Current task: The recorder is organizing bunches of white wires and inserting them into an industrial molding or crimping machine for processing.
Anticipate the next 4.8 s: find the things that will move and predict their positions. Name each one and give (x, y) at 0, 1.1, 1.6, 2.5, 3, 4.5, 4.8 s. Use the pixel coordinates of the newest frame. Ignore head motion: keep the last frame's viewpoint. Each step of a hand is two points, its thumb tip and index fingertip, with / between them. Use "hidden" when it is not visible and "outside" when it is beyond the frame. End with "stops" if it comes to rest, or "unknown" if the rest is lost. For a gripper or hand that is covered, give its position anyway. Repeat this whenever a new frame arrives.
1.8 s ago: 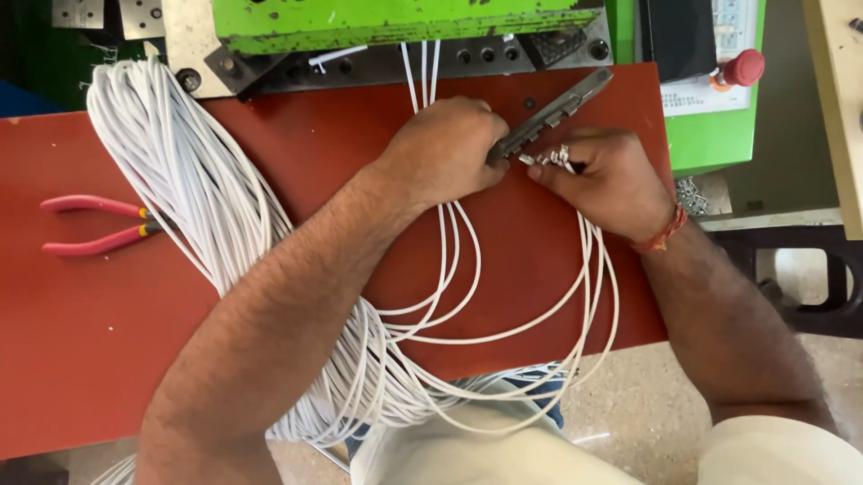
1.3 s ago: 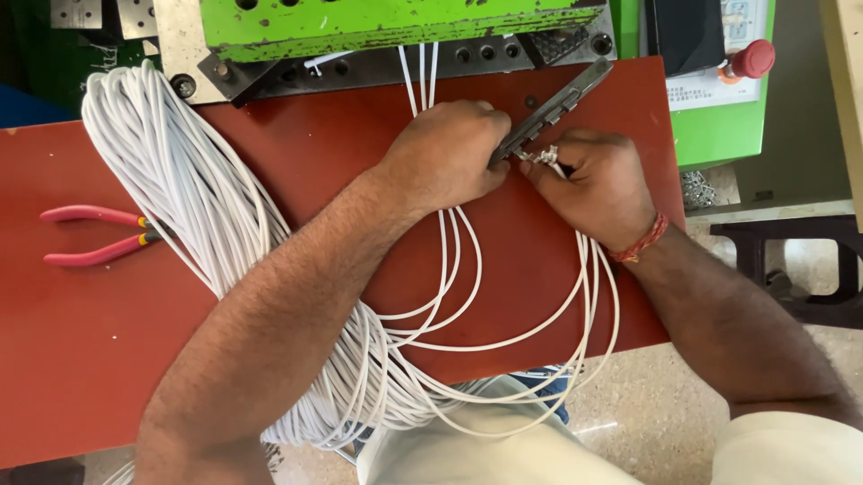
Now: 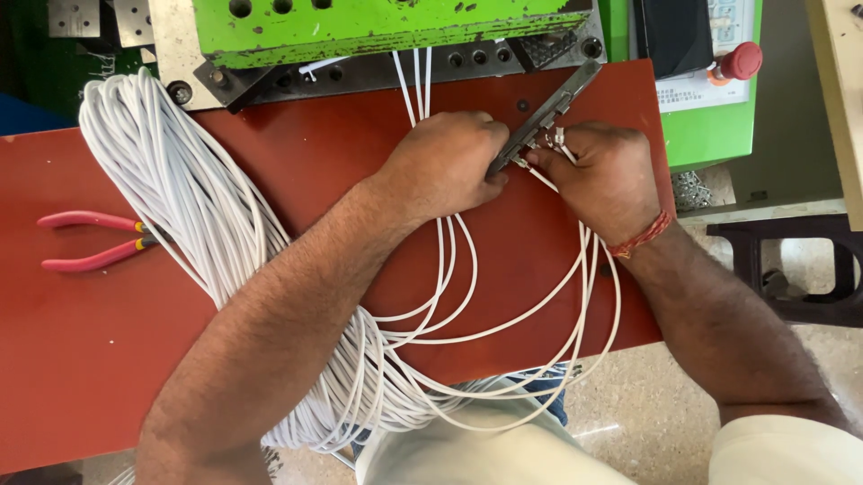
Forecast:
dark metal slotted bar: (543, 117) (546, 124) (547, 123) (550, 119) (556, 126) (441, 195) (441, 195)
bunch of four white wires: (588, 290) (583, 294) (585, 295) (586, 295) (591, 296) (548, 311) (548, 311)
bunch of three white wires: (453, 256) (453, 256) (453, 256) (453, 256) (453, 256) (454, 190) (459, 184)
left hand: (496, 185)/(482, 154) (496, 190)/(485, 156) (499, 187)/(486, 162) (500, 183)/(486, 163) (501, 187)/(489, 157) (404, 15)/outside (426, 25)/outside
right hand: (531, 155)/(554, 154) (554, 135)/(562, 123) (571, 142)/(591, 98) (574, 132)/(581, 118) (572, 124)/(582, 111) (516, 91)/(519, 49) outside

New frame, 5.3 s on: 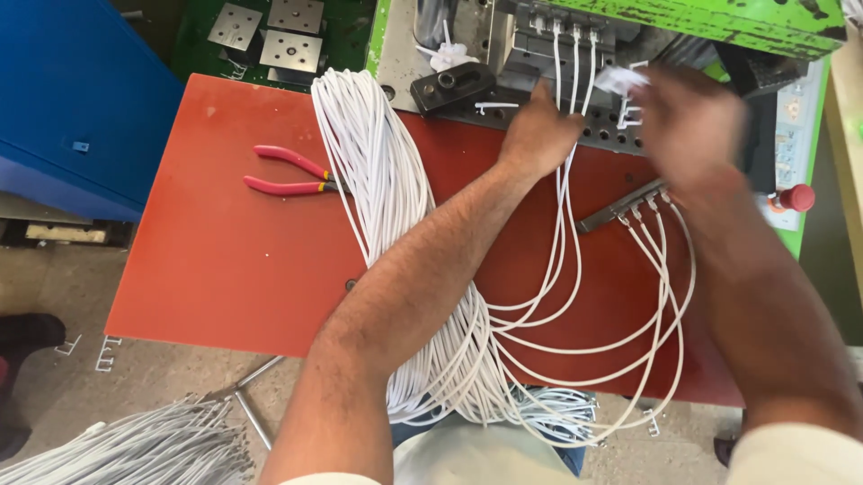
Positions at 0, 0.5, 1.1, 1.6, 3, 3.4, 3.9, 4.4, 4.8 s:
dark metal slotted bar: (627, 202) (627, 202) (627, 202) (627, 202) (627, 202) (627, 202) (627, 178) (585, 119) (554, 16)
dark metal slotted bar: (566, 19) (566, 19) (590, 36) (553, 81) (538, 150) stops
bunch of four white wires: (661, 323) (661, 323) (661, 323) (661, 323) (661, 323) (661, 323) (632, 313) (624, 287) (573, 258)
bunch of three white wires: (565, 229) (561, 224) (560, 228) (545, 245) hidden hidden hidden hidden hidden
left hand: (579, 119)/(545, 82) (584, 121)/(564, 87) (589, 99)/(589, 97) (597, 204)/(573, 199) (198, 423)/(198, 411) (403, 390)/(405, 369) (576, 242)/(576, 238) (647, 216)/(640, 220) (599, 108)/(597, 129)
right hand: (638, 94)/(642, 83) (643, 66)/(633, 21) (608, 83)/(635, 76) (590, 123)/(603, 102) outside/(462, 1) (677, 158)/(650, 167) (610, 188)/(611, 166) (579, 129)/(588, 111) (562, 35)/(567, 21)

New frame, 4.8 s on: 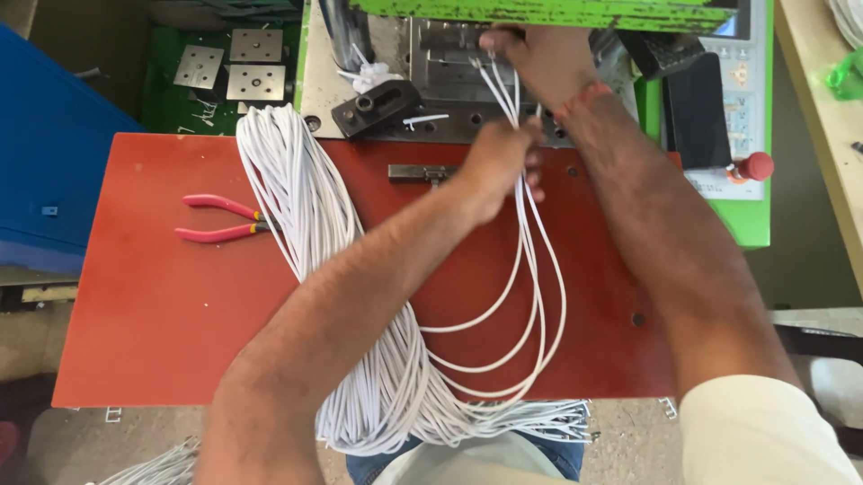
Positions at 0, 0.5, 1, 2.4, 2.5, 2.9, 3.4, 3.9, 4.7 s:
bunch of four white wires: (535, 276) (521, 268) (518, 261) (513, 268) (516, 266) (517, 271) (500, 276) (495, 267) (509, 264)
left hand: (540, 121)/(543, 141) (513, 77)/(529, 106) (476, 77)/(479, 98) (450, 69)/(452, 77) (452, 67)/(455, 77) (453, 71)/(453, 79) (442, 67)/(442, 41) (448, 65)/(444, 35) outside
right hand: (497, 51)/(500, 36) (498, 10)/(510, 17) (524, 52)/(523, 35) (468, 76)/(469, 37) (465, 74)/(463, 35) (463, 74)/(455, 35) (500, 76)/(502, 43) (477, 67)/(487, 38) (597, 264)/(589, 199)

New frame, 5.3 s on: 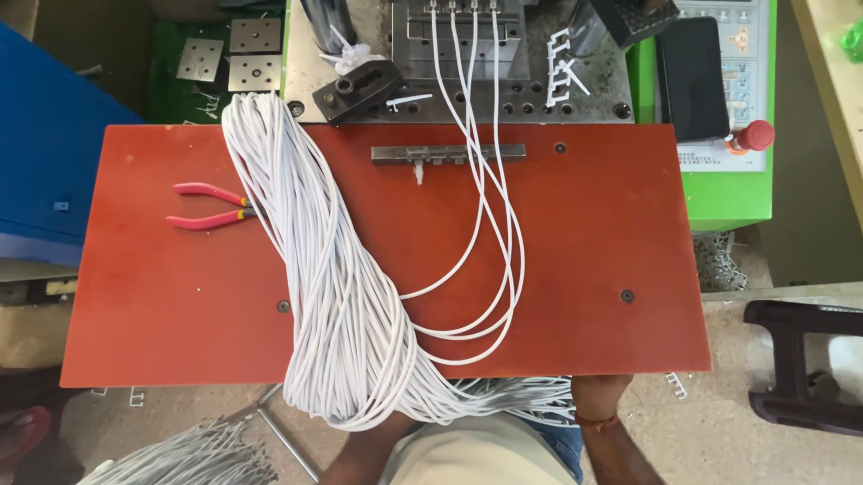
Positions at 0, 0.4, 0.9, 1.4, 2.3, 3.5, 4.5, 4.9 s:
dark metal slotted bar: (449, 152) (449, 152) (449, 152) (449, 152) (606, 259) (597, 281) stops
bunch of three white wires: hidden hidden hidden hidden hidden (464, 388) (634, 382) (594, 332)
left hand: (410, 424)/(400, 398) (412, 438)/(401, 412) (418, 425)/(406, 397) (399, 477)/(389, 437) (450, 351)/(444, 296) (429, 351)/(489, 306) (622, 408)/(620, 385) (607, 347)/(583, 332)
right hand: (581, 339)/(611, 319) (573, 330)/(607, 310) (578, 333)/(606, 315) (809, 320)/(816, 307) (648, 287)/(658, 265) (461, 395)/(450, 384) (776, 451)/(754, 411) (672, 275)/(661, 236)

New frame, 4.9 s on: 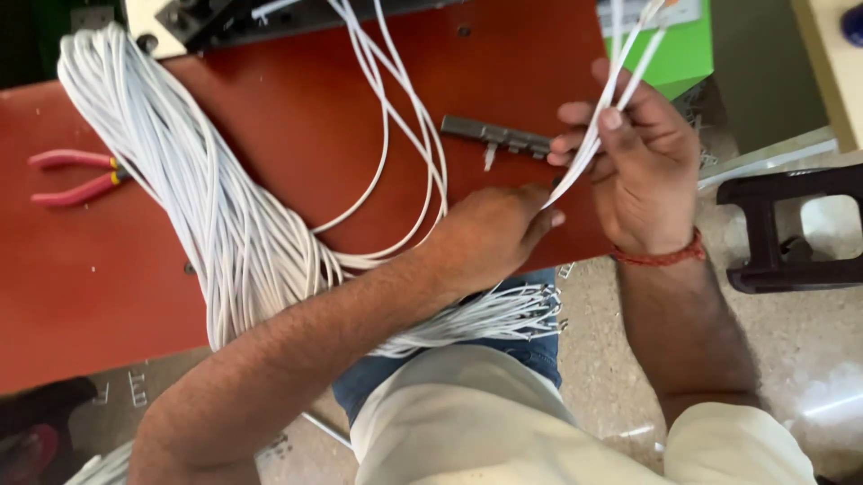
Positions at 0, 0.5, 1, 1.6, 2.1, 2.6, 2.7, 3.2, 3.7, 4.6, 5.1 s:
dark metal slotted bar: (515, 137) (515, 137) (515, 137) (497, 37) (481, 29) (451, 19) (443, 15) (424, 15) (428, 22) (474, 45) (479, 52)
bunch of three white wires: (546, 205) (532, 247) (545, 238) (526, 157) (524, 212) (513, 214) (511, 212) (506, 212) (506, 223) (535, 226) (544, 224)
left hand: (561, 217)/(537, 208) (563, 71)/(567, 71) (567, 101)/(571, 45) (453, 82)/(444, 64) (451, 77)/(448, 53) (475, 67)/(471, 70) (473, 65)/(469, 70) (465, 66)/(470, 57) (478, 66)/(465, 88) (423, 113)/(424, 96) (442, 121)/(431, 102)
right hand: (623, 113)/(608, 69) (552, 151)/(535, 130) (581, 136)/(562, 134) outside (498, 68)/(498, 52) (481, 97)/(477, 81) (480, 100)/(476, 84) (482, 105)/(476, 92) (477, 128)/(469, 122) (491, 112)/(486, 96) (505, 97)/(507, 84)

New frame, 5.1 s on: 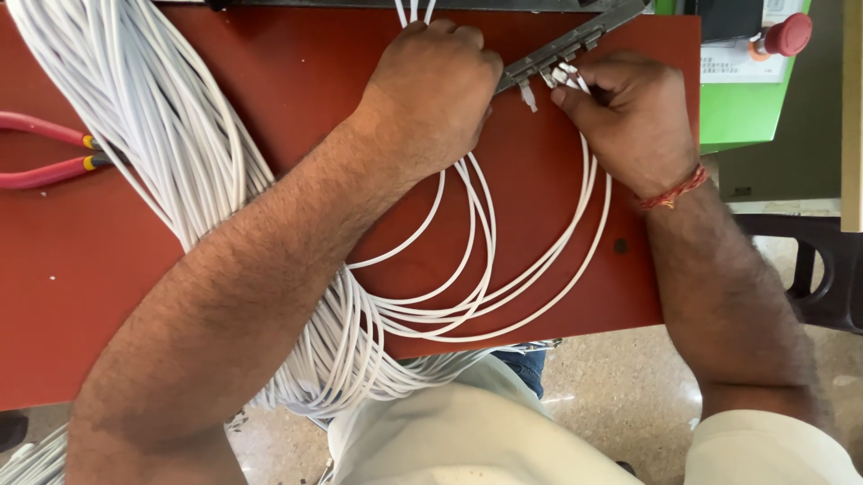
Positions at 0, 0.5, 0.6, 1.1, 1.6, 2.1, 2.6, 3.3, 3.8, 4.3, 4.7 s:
dark metal slotted bar: (564, 48) (555, 51) (555, 50) (560, 50) (565, 51) (557, 58) (553, 61) (559, 59) (550, 67) (555, 54) (555, 54)
bunch of four white wires: (475, 222) (475, 222) (475, 222) (475, 222) (475, 222) (475, 222) (475, 222) (475, 222) (497, 226) (473, 228) (436, 199)
bunch of three white wires: (570, 249) (570, 243) (573, 242) (575, 243) (577, 244) (574, 242) (573, 244) (579, 246) (579, 249) (594, 252) (584, 232)
left hand: (478, 109)/(468, 82) (475, 120)/(458, 95) (475, 120)/(457, 95) (477, 121)/(458, 95) (480, 119)/(462, 97) (475, 123)/(460, 98) (479, 119)/(463, 100) (479, 130)/(467, 102) outside outside outside
right hand: (558, 96)/(564, 80) (569, 91)/(580, 75) (574, 90)/(582, 65) (579, 81)/(591, 66) (585, 75)/(586, 70) (577, 63)/(584, 66) (607, 83)/(619, 70) (600, 71)/(611, 65) (636, 49)/(640, 41) (571, 91)/(580, 81) outside

